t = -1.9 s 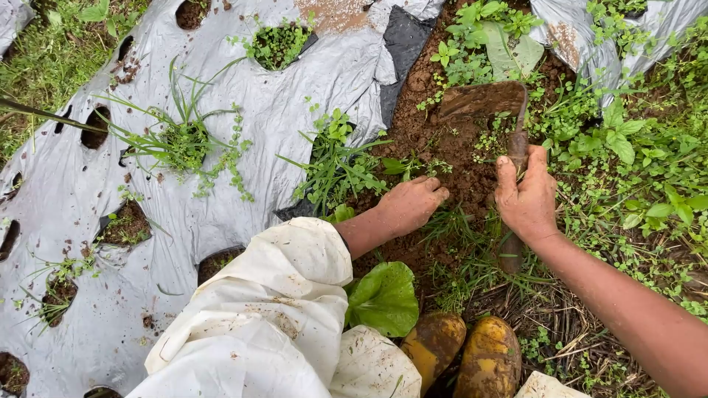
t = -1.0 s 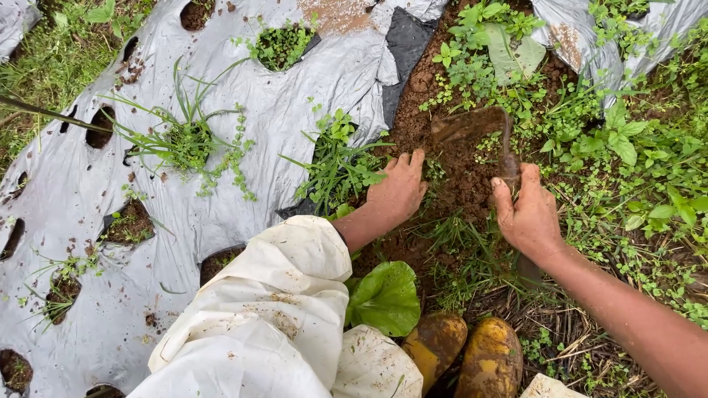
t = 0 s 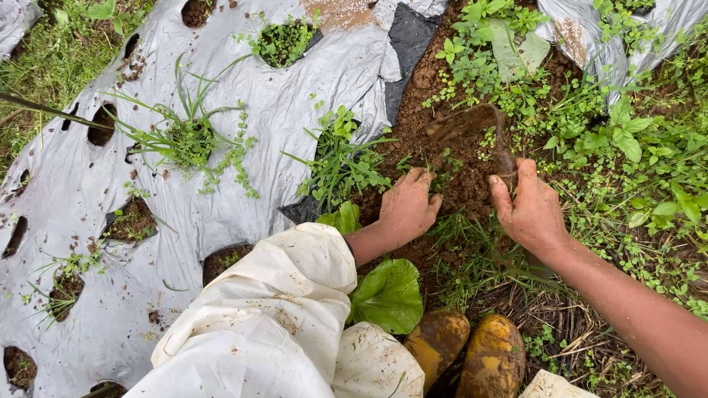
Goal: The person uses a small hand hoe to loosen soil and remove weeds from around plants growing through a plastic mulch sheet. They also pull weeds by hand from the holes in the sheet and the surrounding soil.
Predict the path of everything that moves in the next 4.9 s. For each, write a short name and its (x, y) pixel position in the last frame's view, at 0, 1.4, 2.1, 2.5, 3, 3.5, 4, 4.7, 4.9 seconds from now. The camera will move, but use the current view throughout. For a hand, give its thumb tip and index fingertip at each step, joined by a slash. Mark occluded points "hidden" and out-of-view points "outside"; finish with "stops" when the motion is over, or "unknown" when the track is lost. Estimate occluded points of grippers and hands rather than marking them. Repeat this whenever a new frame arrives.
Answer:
small hand hoe with wooden handle: (504, 166) (501, 186) (506, 162) (491, 169) (505, 221) (503, 201) (507, 185) (508, 173) (502, 162)
left hand: (436, 196)/(432, 177) (451, 234)/(452, 217) (447, 226)/(447, 204) (448, 224)/(451, 196) (449, 242)/(452, 220) (398, 165)/(403, 153) (404, 168)/(406, 172) (413, 175)/(411, 172) (408, 175)/(407, 173)
right hand: (492, 182)/(508, 170) (493, 202)/(504, 192) (494, 177)/(509, 166) (482, 183)/(493, 173) (495, 236)/(506, 228) (491, 214)/(503, 209) (497, 195)/(507, 190) (495, 186)/(502, 185) (485, 176)/(496, 171)

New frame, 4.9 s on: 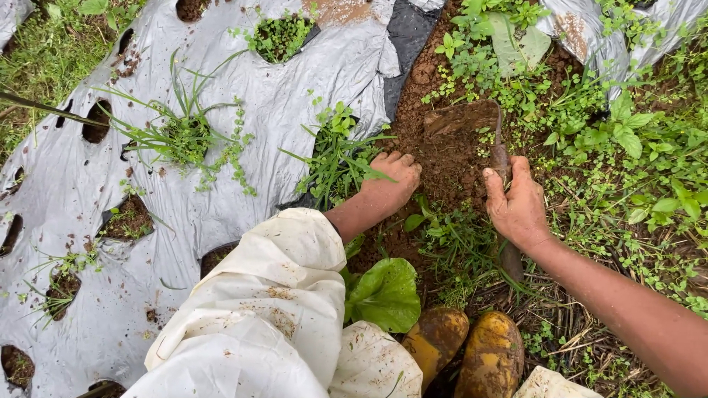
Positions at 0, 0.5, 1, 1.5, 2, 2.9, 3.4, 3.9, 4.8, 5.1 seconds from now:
small hand hoe with wooden handle: (500, 159) (475, 187) (485, 180) (480, 182) (479, 184) (493, 196) (499, 188) (516, 198) (580, 157) (567, 168)
left hand: (406, 172)/(405, 170) (397, 170)/(393, 176) (405, 181)/(400, 185) (399, 175)/(397, 175) (400, 202)/(397, 188) (397, 199)/(384, 194) (421, 201)/(419, 201) (407, 202)/(403, 205) (459, 165)/(478, 147) (457, 175)/(476, 159)
right hand: (483, 174)/(494, 168) (463, 199)/(475, 193) (474, 190)/(481, 188) (467, 191)/(477, 187) (465, 194)/(478, 187) (483, 207)/(489, 206) (487, 199)/(493, 200) (505, 209)/(511, 209) (568, 162)/(564, 164) (557, 173)/(553, 176)

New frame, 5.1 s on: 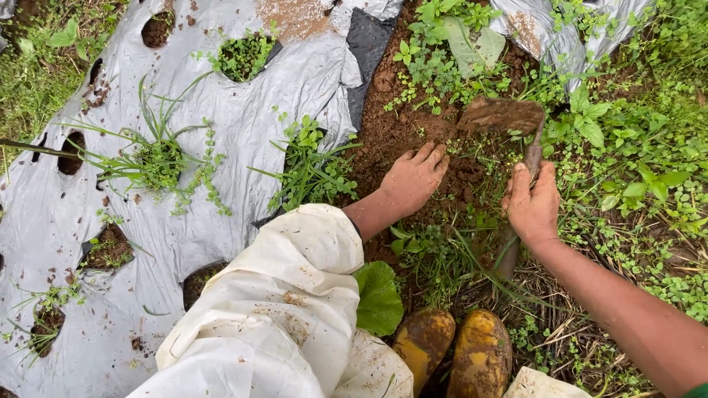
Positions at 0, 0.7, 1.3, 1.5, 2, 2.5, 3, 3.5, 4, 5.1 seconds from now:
small hand hoe with wooden handle: (532, 161) (496, 197) (547, 173) (555, 162) (520, 206) (542, 178) (520, 223) (568, 170) (546, 190) (523, 169)
left hand: (430, 176)/(446, 159) (431, 200)/(445, 186) (440, 208)/(457, 190) (438, 209)/(459, 187) (438, 237)/(451, 206) (438, 235)/(449, 206) (444, 248)/(460, 217) (443, 258)/(453, 225) (447, 253)/(457, 224) (442, 233)/(438, 216)
right hand: (523, 167)/(520, 170) (493, 205)/(493, 213) (536, 178)/(531, 189) (545, 169)/(540, 175) (513, 216)/(514, 220) (530, 183)/(533, 192) (512, 235)/(517, 239) (554, 177)/(562, 184) (537, 196)/(540, 205) (512, 178)/(514, 180)

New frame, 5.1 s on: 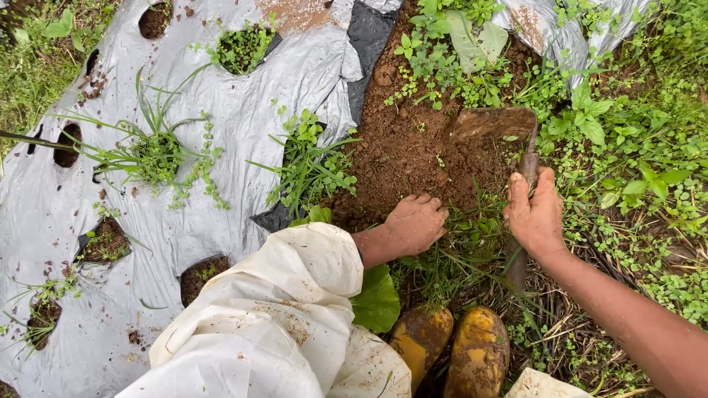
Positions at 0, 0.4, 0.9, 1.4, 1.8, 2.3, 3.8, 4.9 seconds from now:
small hand hoe with wooden handle: (529, 167) (522, 163) (497, 187) (465, 183) (467, 183) (470, 186) (479, 205) (456, 240)
left hand: (445, 231)/(441, 214) (429, 230)/(430, 216) (411, 228)/(420, 204) (403, 228)/(412, 207) (404, 228)/(412, 206) (404, 226)/(414, 202) (416, 254)/(420, 239) (401, 248)/(396, 237)
right hand: (517, 176)/(520, 178) (512, 172)/(513, 174) (490, 195)/(492, 199) (462, 193)/(469, 189) (457, 196)/(469, 191) (461, 197)/(476, 189) (470, 218)/(479, 213) (458, 252)/(462, 238)

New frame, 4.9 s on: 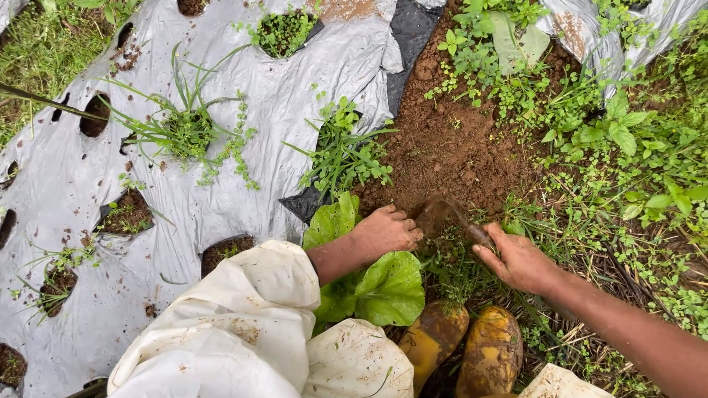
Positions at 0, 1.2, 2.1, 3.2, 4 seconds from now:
small hand hoe with wooden handle: (480, 238) (465, 252) stops
clump of grass and small-leaved weeds: (344, 150) (344, 150) (356, 141) (343, 143) (352, 138)
left hand: (420, 243)/(416, 232) (332, 198)/(316, 182) (334, 199)/(317, 181) (335, 201)/(321, 184) (336, 201)/(323, 183)
right hand: (479, 251)/(482, 238) (369, 172)/(369, 143) (381, 163)/(393, 165) (360, 172)/(387, 163) (398, 159)/(401, 176)

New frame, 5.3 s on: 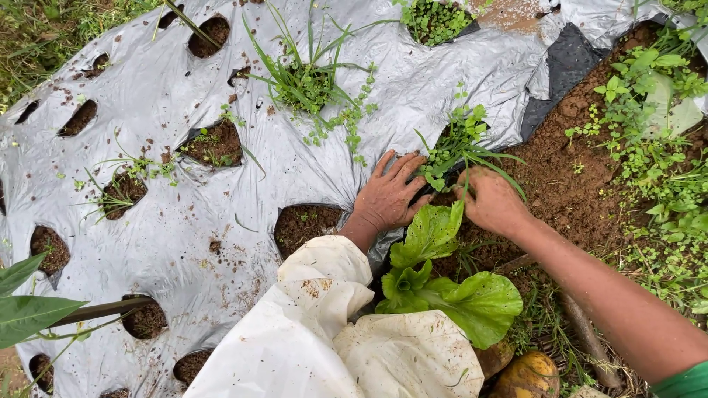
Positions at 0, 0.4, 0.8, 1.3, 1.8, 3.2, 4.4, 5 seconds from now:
clump of grass and small-leaved weeds: (460, 147) (460, 147) (460, 147) (460, 146) (459, 145) (465, 137) (466, 139) (477, 127)
left hand: (433, 197)/(421, 181) (436, 200)/(425, 185) (422, 206)/(434, 189) (419, 206)/(434, 189) (419, 208)/(431, 192) (425, 206)/(436, 191) (423, 213)/(447, 194) (423, 214)/(445, 194)
right hand: (457, 195)/(459, 191) (468, 188)/(464, 186) (468, 217)/(466, 202) (477, 164)/(486, 169) (456, 168)/(466, 163) (449, 166)/(466, 156) (461, 176)/(467, 182) (464, 149)/(468, 161)

